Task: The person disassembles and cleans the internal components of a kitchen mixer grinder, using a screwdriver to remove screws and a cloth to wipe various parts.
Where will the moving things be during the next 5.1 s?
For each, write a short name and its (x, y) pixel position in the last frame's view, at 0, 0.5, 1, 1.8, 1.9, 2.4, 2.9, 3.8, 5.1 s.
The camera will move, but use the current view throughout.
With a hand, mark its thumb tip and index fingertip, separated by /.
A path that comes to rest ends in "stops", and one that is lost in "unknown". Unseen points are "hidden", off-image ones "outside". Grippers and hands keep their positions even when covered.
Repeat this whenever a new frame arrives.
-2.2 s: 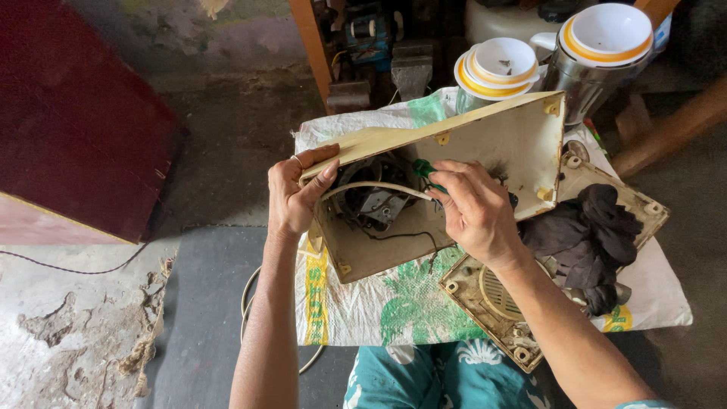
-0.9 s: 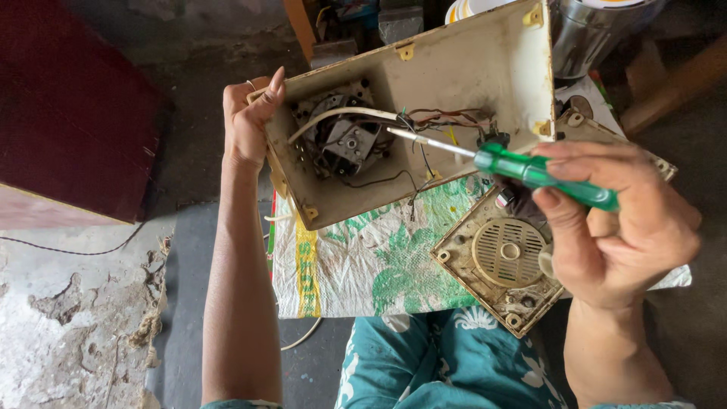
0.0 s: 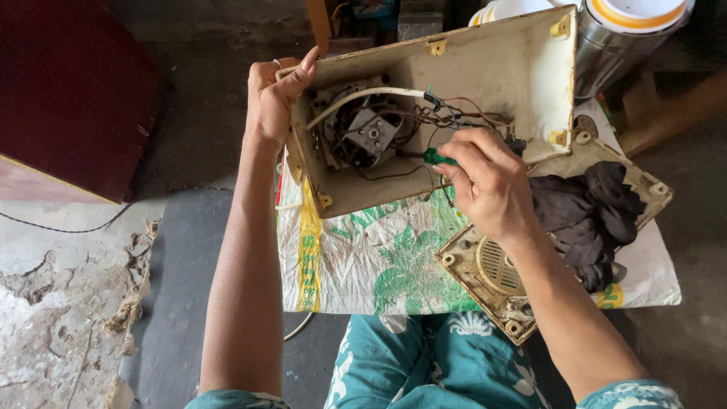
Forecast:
cream plastic mixer grinder housing with motor: (434, 111) (432, 112) (433, 116) (433, 122) (431, 122) (432, 124) (432, 126) (440, 125) (437, 130)
green-handled screwdriver: (435, 157) (434, 156) (435, 163) (440, 172) (438, 171) (439, 174) (439, 175) (436, 192) (359, 199)
left hand: (311, 58)/(309, 67) (314, 58)/(314, 78) (317, 65)/(319, 72) (323, 69)/(320, 87) (324, 67)/(319, 91) (322, 73)/(322, 84) (322, 74)/(322, 81) (324, 75)/(322, 82) (327, 81)/(325, 82)
right hand: (441, 163)/(444, 151) (444, 164)/(449, 155) (449, 170)/(449, 161) (451, 186)/(453, 179) (453, 186)/(451, 179) (451, 189)/(451, 182) (451, 190)/(450, 181) (437, 212)/(446, 204) (384, 231)/(369, 217)

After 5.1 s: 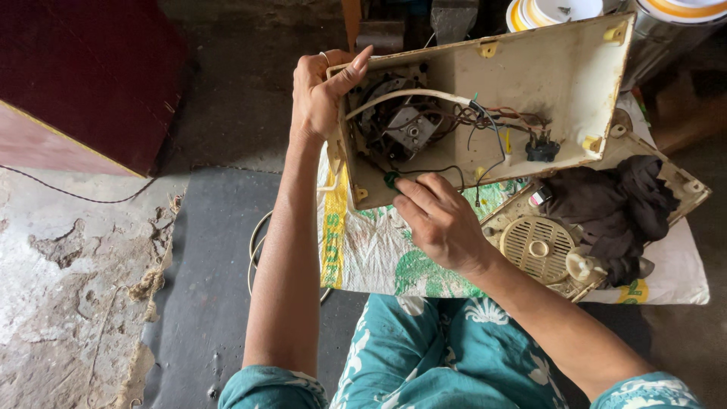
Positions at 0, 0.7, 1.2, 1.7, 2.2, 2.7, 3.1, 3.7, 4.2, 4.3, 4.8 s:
cream plastic mixer grinder housing with motor: (477, 114) (482, 112) (478, 116) (494, 126) (496, 141) (490, 140) (489, 141) (485, 116) (490, 111) stops
green-handled screwdriver: (393, 180) (394, 180) (385, 176) (389, 193) (395, 212) (401, 212) (403, 206) (412, 191) (408, 182) stops
left hand: (371, 58)/(366, 60) (372, 59)/(367, 62) (369, 61)/(368, 54) (402, 106)/(387, 83) (406, 154)/(389, 118) (397, 199)/(382, 134) (452, 160)/(444, 103) (447, 78)/(437, 51) (452, 71)/(437, 45) (452, 70)/(435, 47) (448, 71)/(411, 51)
right hand: (416, 214)/(403, 198) (414, 207)/(403, 196) (382, 199)/(387, 186) (397, 227)/(395, 207) (405, 244)/(401, 222) (412, 242)/(409, 224) (409, 229)/(410, 218) (409, 203)/(416, 191) (408, 194)/(414, 184) (410, 194)/(416, 184) (410, 187)/(418, 185)

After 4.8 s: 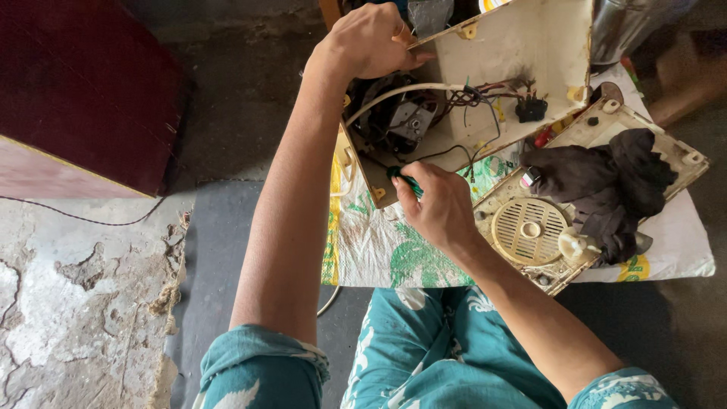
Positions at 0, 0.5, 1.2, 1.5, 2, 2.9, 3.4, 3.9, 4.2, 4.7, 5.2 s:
cream plastic mixer grinder housing with motor: (468, 93) (468, 96) (470, 95) (470, 94) (466, 105) (478, 106) (477, 116) (477, 116) (474, 118) (473, 117) (479, 110)
green-handled screwdriver: (398, 175) (397, 175) (398, 175) (396, 171) (390, 172) (400, 192) (400, 204) (402, 204) (399, 207) (401, 206) (442, 214)
left hand: (423, 60)/(384, 44) (425, 64)/(389, 43) (427, 63)/(389, 36) (427, 62)/(393, 42) (431, 78)/(406, 63) (464, 129)/(423, 100) (443, 156)/(422, 101) (433, 172)/(416, 93) (431, 172)/(415, 94) (430, 169)/(414, 92) (402, 163)/(400, 100)
right hand: (396, 180)/(405, 177) (396, 176)/(405, 179) (396, 176)/(405, 177) (387, 181)/(400, 181) (389, 191)/(395, 192) (402, 208)/(402, 202) (402, 224)/(406, 212) (405, 222)/(410, 214) (403, 220)/(409, 217) (406, 217)/(408, 216) (455, 228)/(454, 219)

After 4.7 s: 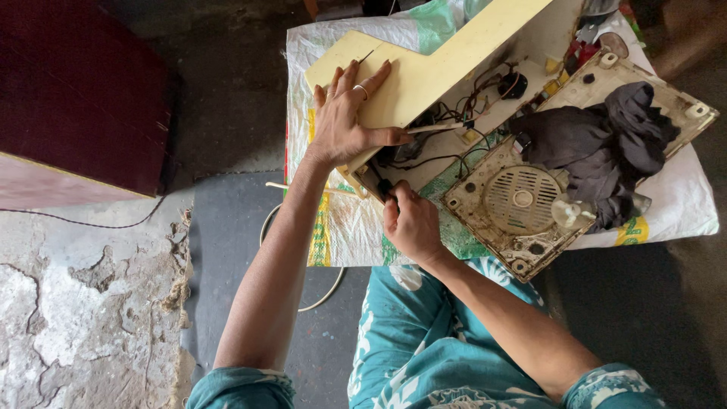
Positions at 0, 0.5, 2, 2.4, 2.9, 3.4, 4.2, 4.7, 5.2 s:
cream plastic mixer grinder housing with motor: (450, 86) (454, 78) (422, 97) (447, 97) (412, 58) (417, 85) (414, 106) (413, 110) (423, 114)
green-handled screwdriver: (385, 187) (423, 193) (492, 99) (514, 99) (514, 85) (487, 87) (443, 154) (450, 151) (446, 140)
left hand: (410, 147)/(386, 66) (379, 143)/(370, 76) (330, 51)/(308, 39) (351, 48)/(328, 38) (300, 20)/(278, 13) (305, 44)/(292, 34) (307, 60)/(297, 44) (302, 70)/(294, 52) (315, 70)/(304, 50)
right hand: (391, 198)/(394, 198) (437, 207)/(437, 197) (509, 105)/(504, 91) (532, 102)/(527, 91) (540, 95)/(539, 77) (501, 102)/(506, 81) (451, 186)/(451, 163) (461, 181)/(464, 158) (452, 162)/(456, 143)

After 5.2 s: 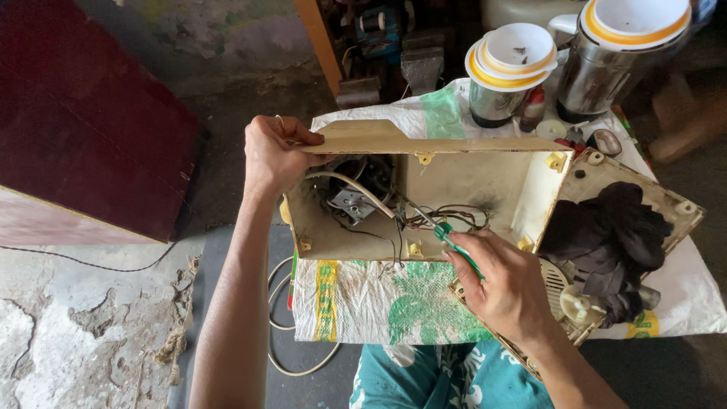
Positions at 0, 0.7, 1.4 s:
cream plastic mixer grinder housing with motor: (425, 198) (432, 190) (430, 178)
green-handled screwdriver: (444, 232) (485, 237) (471, 223)
left hand: (327, 154)/(318, 136) (341, 127)/(326, 115) (347, 104)/(323, 89)
right hand: (450, 253)/(453, 235) (507, 257)/(506, 239) (486, 228)/(488, 216)

